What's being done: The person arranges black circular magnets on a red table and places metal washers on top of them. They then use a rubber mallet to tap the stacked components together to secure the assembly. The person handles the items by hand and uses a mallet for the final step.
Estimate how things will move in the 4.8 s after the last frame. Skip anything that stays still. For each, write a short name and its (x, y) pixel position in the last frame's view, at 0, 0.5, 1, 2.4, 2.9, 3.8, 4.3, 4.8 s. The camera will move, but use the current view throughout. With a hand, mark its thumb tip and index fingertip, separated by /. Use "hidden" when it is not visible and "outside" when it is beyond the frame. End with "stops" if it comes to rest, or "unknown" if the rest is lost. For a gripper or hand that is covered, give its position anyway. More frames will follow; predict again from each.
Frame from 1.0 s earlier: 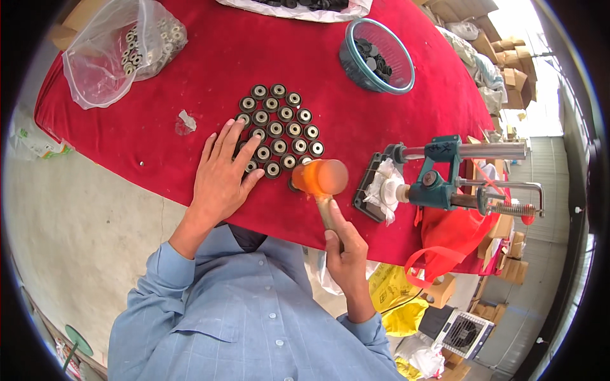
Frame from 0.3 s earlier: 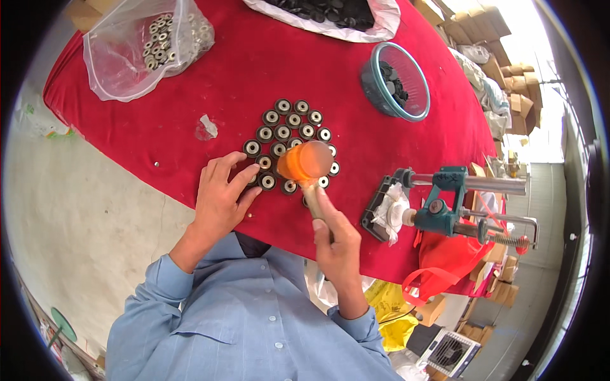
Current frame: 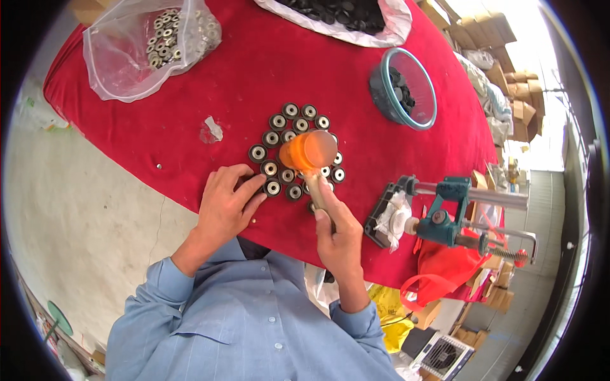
orange rubber mallet with wooden handle: (314, 177) (300, 166) (298, 193) (279, 175) (145, 175) (138, 96) stops
handful of black discs: (400, 90) (400, 90) (400, 90) (400, 90) (400, 90) (400, 90) (380, 79) (390, 87)
left hand: (260, 197)/(262, 177) (257, 192)/(251, 169) (263, 200)/(250, 163) (224, 181)/(228, 159) (137, 154)/(141, 150) (227, 170)/(225, 135) (367, 98)/(377, 73) (366, 88)/(380, 76)
right hand: (320, 212)/(323, 178) (309, 199)/(311, 161) (307, 221)/(309, 189) (293, 204)/(292, 169) (224, 232)/(213, 186) (409, 133)/(424, 122) (363, 93)/(386, 68) (389, 97)/(393, 86)

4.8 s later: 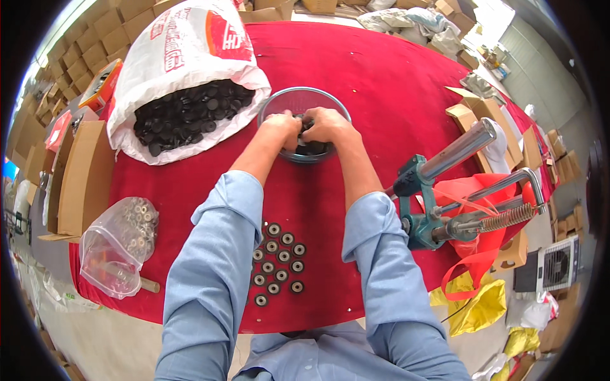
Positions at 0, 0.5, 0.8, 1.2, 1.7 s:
handful of black discs: (304, 130) (299, 131) (295, 111) (249, 202) (255, 230)
left hand: (287, 150)/(293, 125) (293, 136)/(295, 122) (287, 112)/(294, 99) (247, 208)/(244, 196) (239, 229)/(243, 214)
right hand: (307, 141)/(306, 126) (300, 142)/(306, 119) (300, 114)/(301, 101) (260, 213)/(257, 197) (267, 234)/(272, 212)

